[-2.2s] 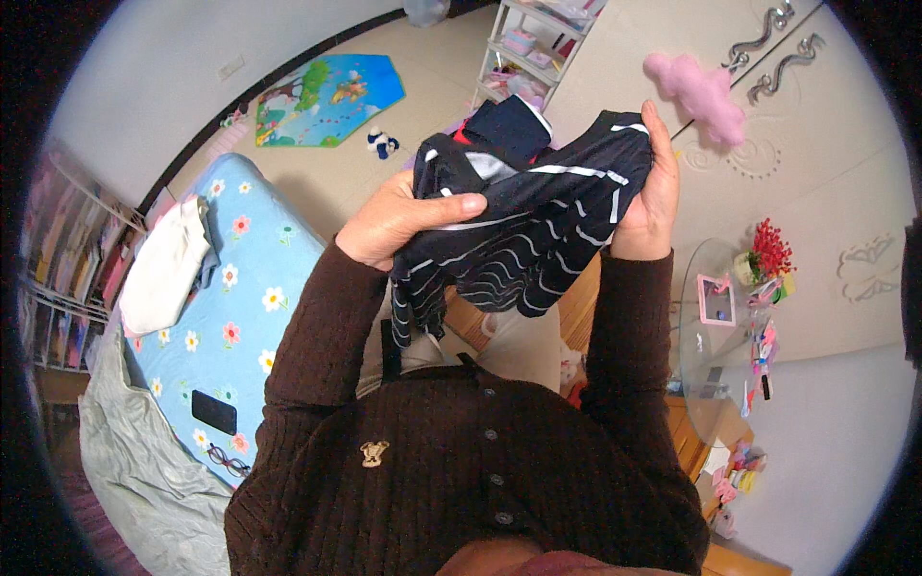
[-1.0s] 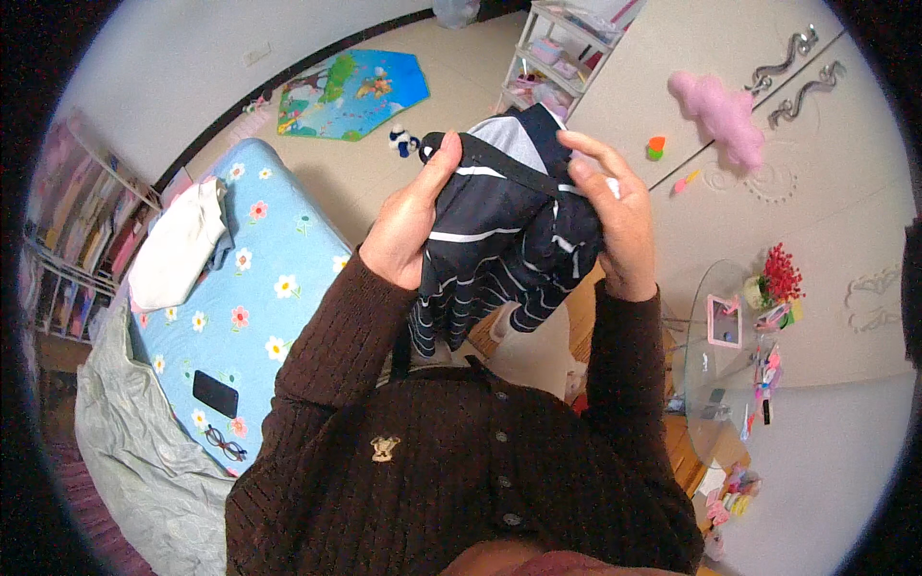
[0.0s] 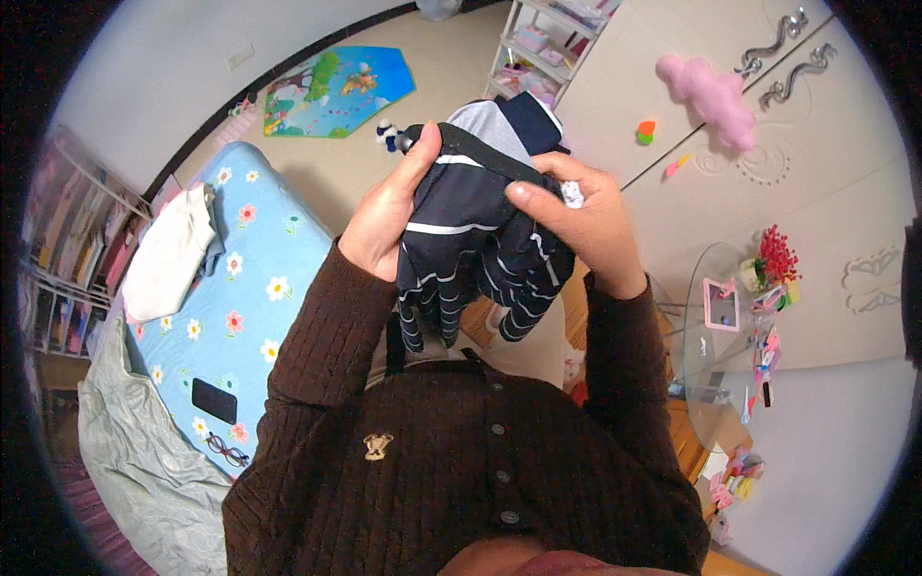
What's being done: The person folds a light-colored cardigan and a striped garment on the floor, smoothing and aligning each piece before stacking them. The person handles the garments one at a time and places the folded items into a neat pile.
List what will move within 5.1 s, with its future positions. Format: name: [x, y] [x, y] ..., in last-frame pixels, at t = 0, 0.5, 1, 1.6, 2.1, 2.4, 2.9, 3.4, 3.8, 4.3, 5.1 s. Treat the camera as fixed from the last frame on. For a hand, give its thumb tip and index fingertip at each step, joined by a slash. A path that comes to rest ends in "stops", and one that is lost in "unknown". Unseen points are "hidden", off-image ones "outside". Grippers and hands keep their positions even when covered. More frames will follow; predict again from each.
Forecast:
navy shirt with white stripes: [481, 233] [482, 230] [486, 238] [490, 244] [483, 205] [502, 191] [518, 190] [525, 142] [512, 135] [497, 127] [545, 196]
crumpled white tissue: [572, 193] [587, 182] [572, 197] [577, 193] [651, 173] [690, 154] [742, 143] [724, 142] [711, 141] [696, 140] [657, 121]
left hand: [427, 126]/[482, 144] [415, 120]/[473, 141] [506, 200]/[494, 171] [500, 205]/[496, 171] [381, 87]/[396, 90] [389, 73]/[398, 76] [396, 147]/[413, 134] outside outside outside [586, 69]/[593, 62]
right hand: [522, 192]/[517, 188] [539, 180]/[531, 181] [525, 186]/[525, 197] [533, 185]/[532, 197] [607, 165]/[599, 139] [650, 135]/[645, 134] [718, 116]/[702, 104] [737, 119]/[724, 110] [721, 107]/[706, 106] [670, 123]/[665, 129] [615, 66]/[598, 66]

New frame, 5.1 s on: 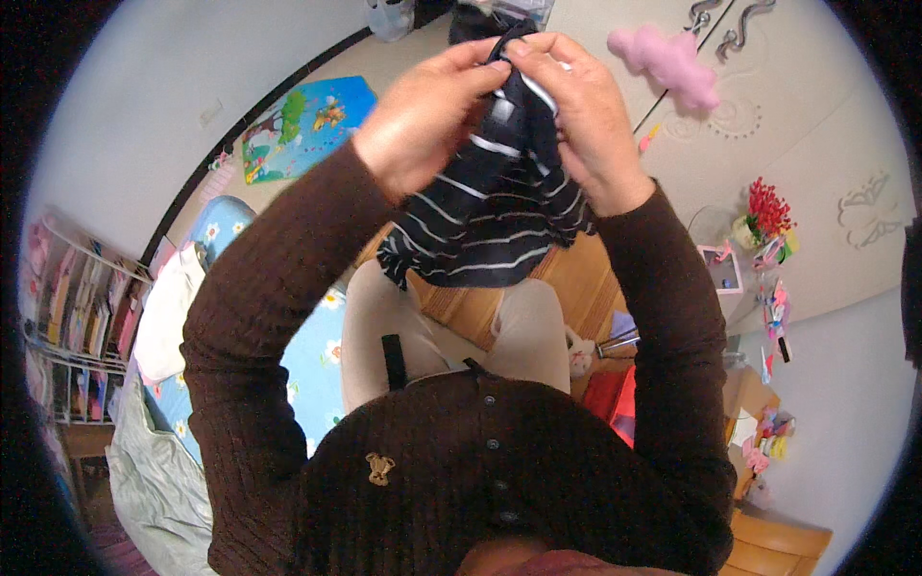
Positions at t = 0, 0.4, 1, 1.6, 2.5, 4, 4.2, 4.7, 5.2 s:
navy shirt with white stripes: [490, 202] [511, 213] [474, 220] [465, 229] [415, 226] [460, 201] [476, 178] [350, 158] [316, 351]
crumpled white tissue: [593, 100] [551, 96] [541, 122] [547, 205] [503, 261] [607, 163] [617, 146] [484, 84] [446, 188]
left hand: [500, 68]/[513, 58] [504, 114]/[505, 60] [480, 123]/[522, 52] [473, 154]/[464, 143] [399, 165]/[413, 146] [390, 165]/[393, 134] [359, 107]/[364, 88] [172, 125]/[181, 98] [318, 472]/[329, 456]
right hand: [529, 57]/[514, 61] [496, 87]/[495, 78] [486, 131]/[474, 112] [513, 194]/[522, 163] [468, 252]/[453, 247] [586, 148]/[584, 129] [596, 129]/[598, 117] [450, 79]/[445, 59] [378, 384]/[376, 377]

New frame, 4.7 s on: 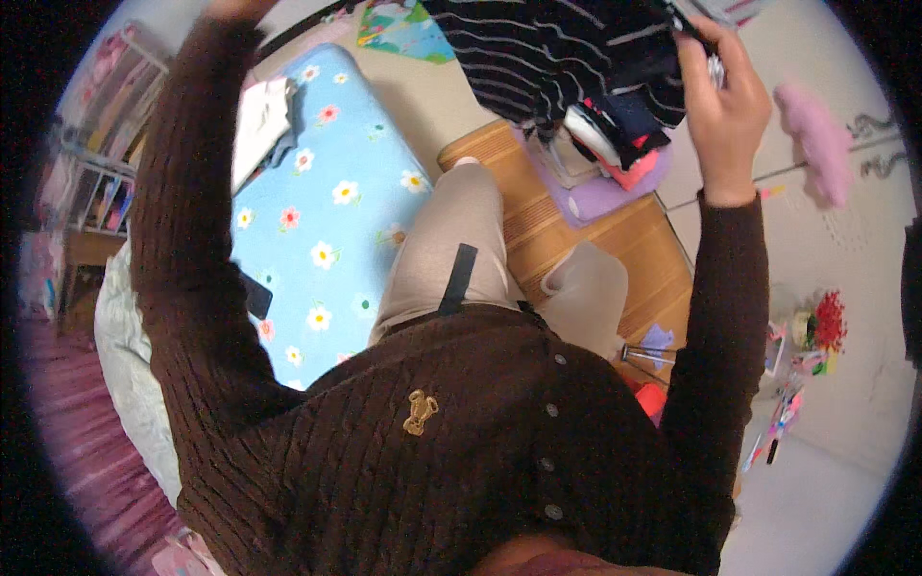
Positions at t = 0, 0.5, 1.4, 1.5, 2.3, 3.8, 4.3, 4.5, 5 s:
navy shirt with white stripes: [555, 50] [379, 227] [376, 210] [376, 208] [410, 221] [415, 213] [393, 198] [384, 203] [369, 201]
crumpled white tissue: [716, 69] [622, 134] [508, 221] [507, 221] [482, 278] [477, 274] [506, 246] [494, 243] [425, 209]
left hand: outside [323, 349]/[341, 337] [427, 276]/[429, 268] [431, 282]/[434, 275] [389, 145]/[385, 138] [432, 108]/[431, 107] [396, 229]/[401, 216] [432, 257]/[439, 236] [372, 240]/[384, 232]
right hand: [687, 43]/[691, 23] [433, 287]/[433, 279] [476, 214]/[479, 209] [477, 214]/[480, 209] [475, 280]/[481, 267] [471, 277]/[477, 264] [475, 246]/[489, 242] [470, 245]/[471, 239] [398, 219]/[400, 209]

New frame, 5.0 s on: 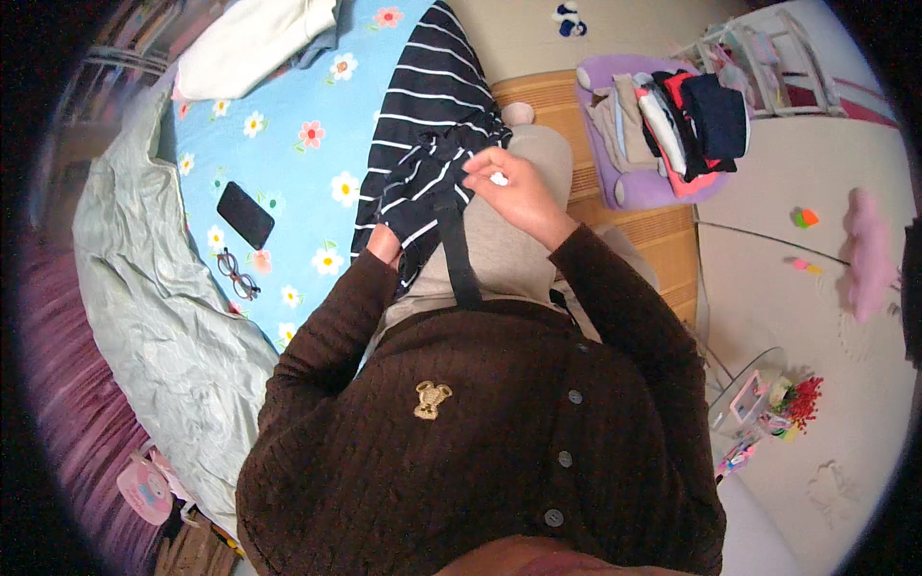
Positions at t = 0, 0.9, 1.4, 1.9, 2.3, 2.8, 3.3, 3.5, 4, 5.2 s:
navy shirt with white stripes: [425, 144] [429, 157] [429, 152] [432, 16] outside [377, 186] [385, 131] [386, 125] [376, 165] [386, 151]
crumpled white tissue: [498, 179] [515, 220] hidden hidden hidden hidden hidden hidden [438, 210] hidden
left hand: [416, 191]/[431, 183] [427, 242]/[445, 233] [389, 250]/[380, 246] outside [132, 50]/[164, 11] [277, 285]/[295, 278] [296, 163]/[299, 154] [337, 209]/[335, 175] [296, 224]/[302, 209] [269, 49]/[286, 45]
right hand: [462, 181]/[465, 168] [512, 226]/[497, 188] [470, 249]/[453, 227] outside outside [424, 275]/[405, 263] [455, 130]/[460, 103] [434, 198]/[427, 173] [434, 217]/[431, 210] [465, 182]/[461, 174]

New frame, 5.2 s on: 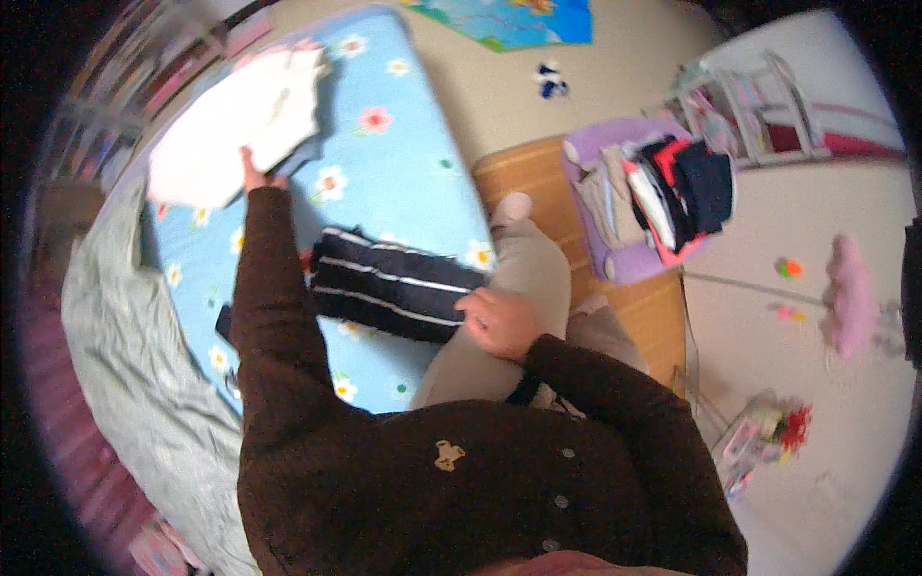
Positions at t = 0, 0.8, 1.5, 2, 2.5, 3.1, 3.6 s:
bundle of white, blue and pink clothes: [238, 127] [304, 122] [295, 132] stops
black smartphone: [226, 324] [226, 324] [226, 324] [244, 331] [245, 328] [262, 324] [272, 304]
crumpled white tissue: hidden [485, 312] [496, 311] [497, 310] [504, 313] stops
left hand: [245, 147]/[263, 138] [339, 132]/[344, 133] [280, 332]/[244, 333] [282, 334]/[243, 338] [281, 329]/[237, 347] [294, 334]/[249, 342] [257, 319]/[266, 308]
right hand: [472, 318]/[468, 310] [473, 307]/[466, 301] [488, 307]/[479, 301] [488, 308]/[481, 298] [496, 311]/[489, 299] stops

